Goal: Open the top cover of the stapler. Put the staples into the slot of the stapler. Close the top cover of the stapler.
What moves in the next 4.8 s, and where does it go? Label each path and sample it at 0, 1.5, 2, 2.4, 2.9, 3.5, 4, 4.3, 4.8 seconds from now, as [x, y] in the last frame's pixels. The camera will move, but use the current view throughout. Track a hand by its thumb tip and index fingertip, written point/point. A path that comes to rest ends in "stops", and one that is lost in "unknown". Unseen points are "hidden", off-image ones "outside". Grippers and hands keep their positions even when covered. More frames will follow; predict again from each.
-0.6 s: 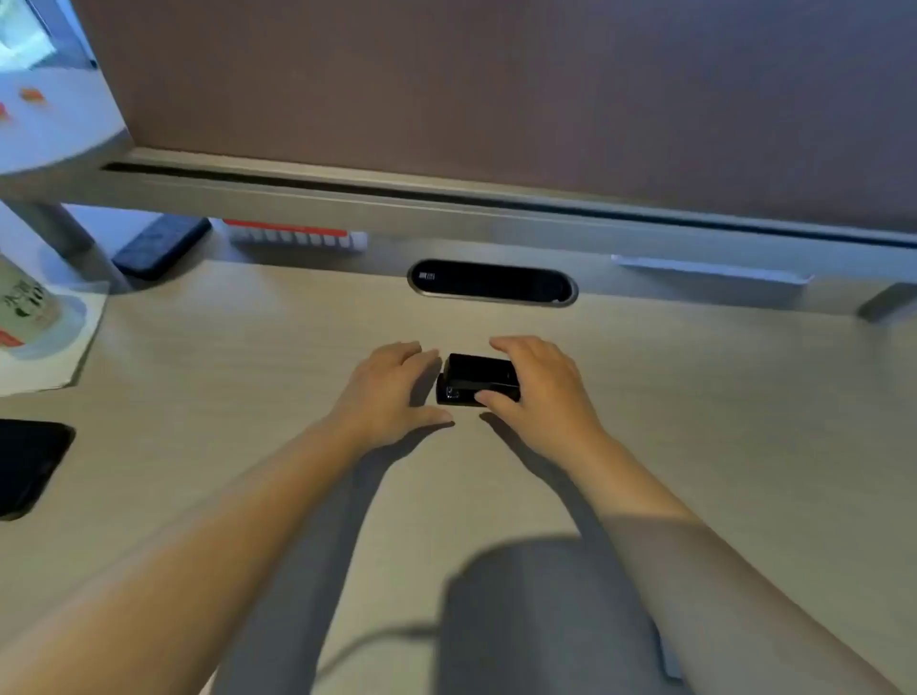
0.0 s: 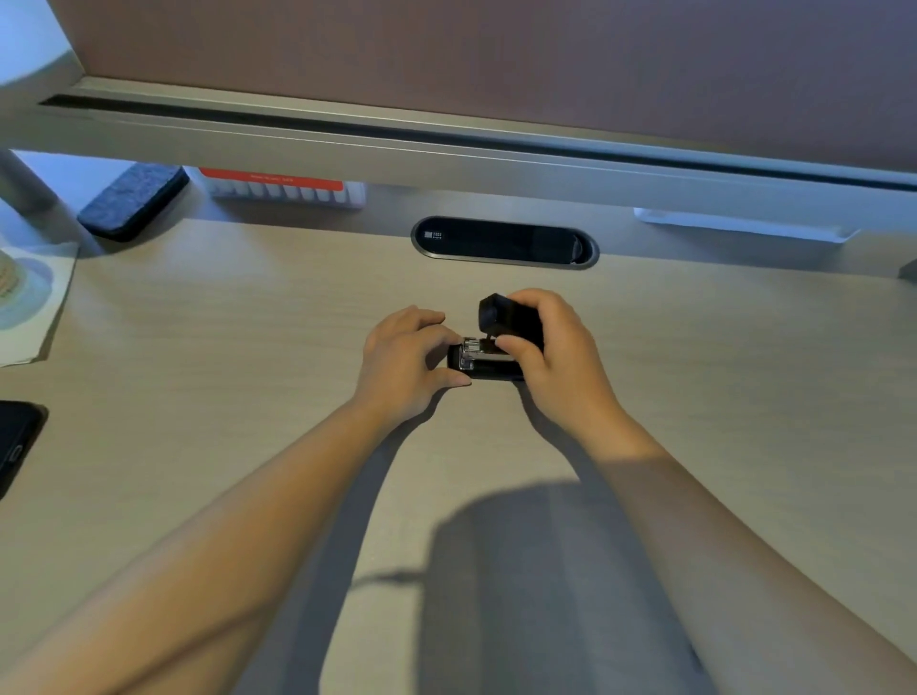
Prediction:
black stapler: [497, 348] [611, 470] [614, 539] outside outside outside outside outside outside
silver strip of staples: [705, 644] [705, 644] [684, 672] outside outside outside outside outside outside
left hand: [466, 374]/[459, 340] [522, 489]/[508, 451] [520, 563]/[505, 517] outside/[478, 681] outside outside outside outside/[440, 670] outside/[434, 664]
right hand: [500, 331]/[499, 300] [670, 628]/[717, 578] [694, 662]/[689, 638] outside outside outside outside outside outside

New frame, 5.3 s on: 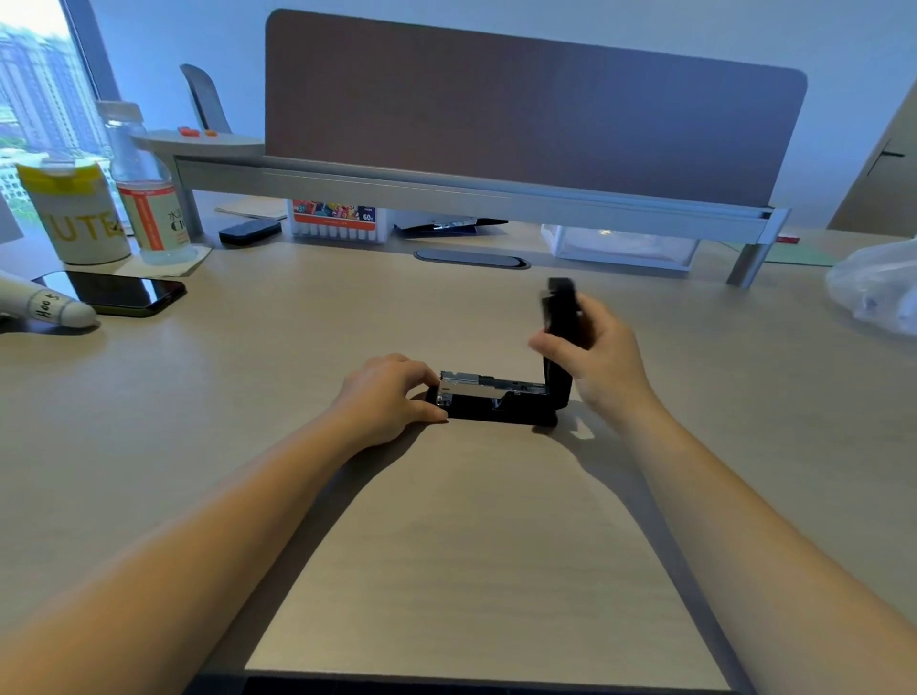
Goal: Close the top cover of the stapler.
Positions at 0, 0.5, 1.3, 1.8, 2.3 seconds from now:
black stapler: [509, 397] [478, 381] [496, 390] [495, 378] [491, 300]
left hand: [447, 407]/[439, 379] [452, 405]/[444, 377] [466, 364]/[457, 375] [453, 394]/[443, 375] [459, 311]/[452, 299]
right hand: [525, 334]/[535, 302] [467, 378]/[469, 327] [519, 408]/[531, 365] [526, 400]/[536, 358] [514, 314]/[524, 292]

